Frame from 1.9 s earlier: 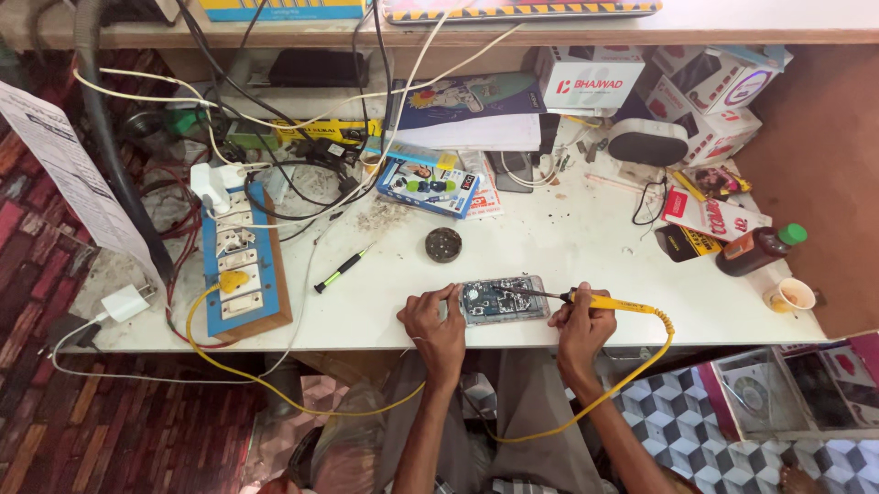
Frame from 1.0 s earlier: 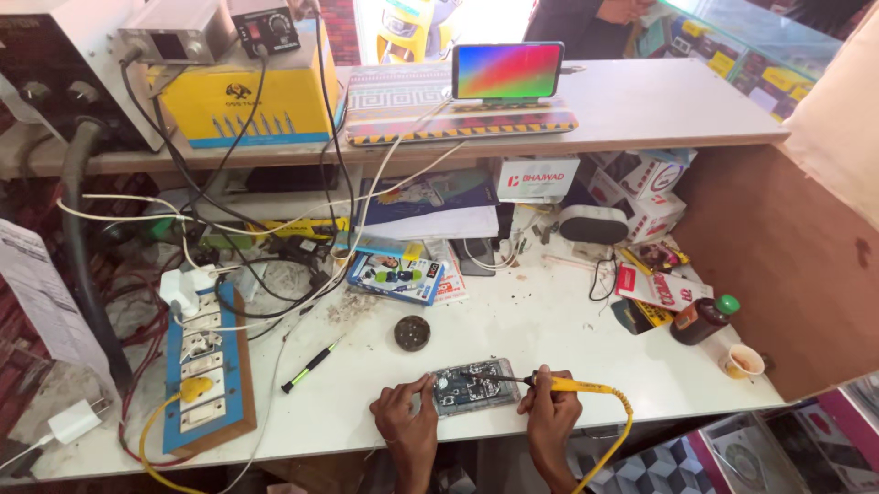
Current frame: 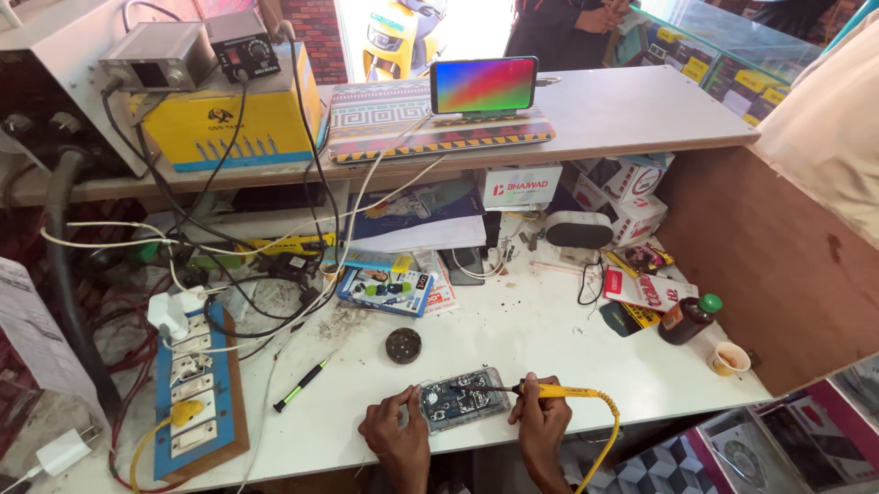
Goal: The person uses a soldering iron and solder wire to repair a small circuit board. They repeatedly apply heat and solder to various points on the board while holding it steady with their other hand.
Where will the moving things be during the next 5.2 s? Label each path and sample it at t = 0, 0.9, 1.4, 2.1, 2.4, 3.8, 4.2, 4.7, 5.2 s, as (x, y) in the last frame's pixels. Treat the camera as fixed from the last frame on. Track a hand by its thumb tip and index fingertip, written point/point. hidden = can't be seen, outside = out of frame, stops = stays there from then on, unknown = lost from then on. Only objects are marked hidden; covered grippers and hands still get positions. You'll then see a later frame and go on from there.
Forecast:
thin solder wire: hidden hidden hidden hidden (357, 433) (372, 437) stops

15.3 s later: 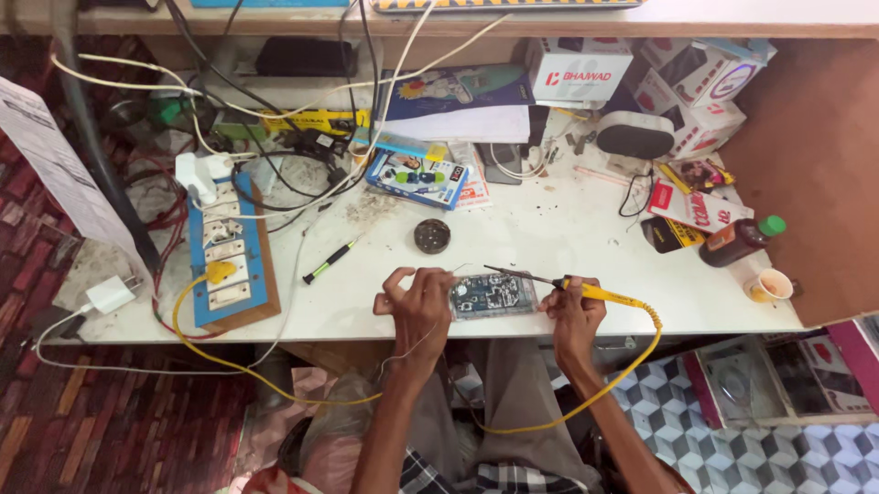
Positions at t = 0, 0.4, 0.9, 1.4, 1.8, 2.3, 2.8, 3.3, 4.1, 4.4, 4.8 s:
yellow soldering iron: (582, 288) (587, 292) (573, 298) (590, 298) (576, 303) (571, 304) stops
thin solder wire: (419, 340) (403, 348) (412, 359) (423, 362) (432, 364) (429, 368) (431, 364) stops
left hand: (449, 286)/(453, 284) (451, 286)/(449, 287) (454, 290)/(454, 287) (448, 306)/(455, 287) stops
right hand: (577, 282)/(567, 290) (582, 278)/(574, 289) (564, 291)/(562, 289) (583, 286)/(571, 292) (569, 291)/(560, 298) (565, 291)/(557, 300) stops

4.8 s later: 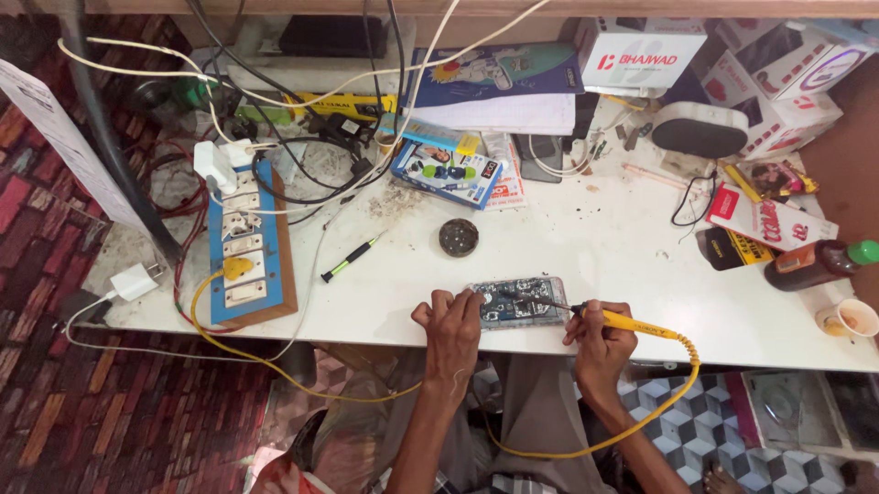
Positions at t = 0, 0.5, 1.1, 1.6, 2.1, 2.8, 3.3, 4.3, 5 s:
yellow soldering iron: (602, 317) (605, 316) (603, 314) (603, 313) (600, 315) (607, 314) (620, 305) (624, 305) (627, 308)
thin solder wire: (456, 375) (457, 374) (453, 371) (453, 374) (456, 373) (439, 360) (445, 329) (392, 281) (403, 271)
left hand: (474, 312)/(478, 293) (475, 311)/(479, 292) (473, 313)/(477, 295) (471, 313)/(477, 296) (472, 311)/(477, 294) (463, 298)/(461, 293) (471, 272)/(468, 268) (395, 264)/(406, 246) (359, 297)/(341, 277)
right hand: (595, 302)/(590, 309) (597, 301)/(591, 311) (595, 301)/(589, 310) (596, 300)/(590, 310) (591, 300)/(586, 308) (599, 302)/(595, 309) (615, 293)/(601, 305) (617, 292)/(606, 303) (621, 295)/(612, 305)

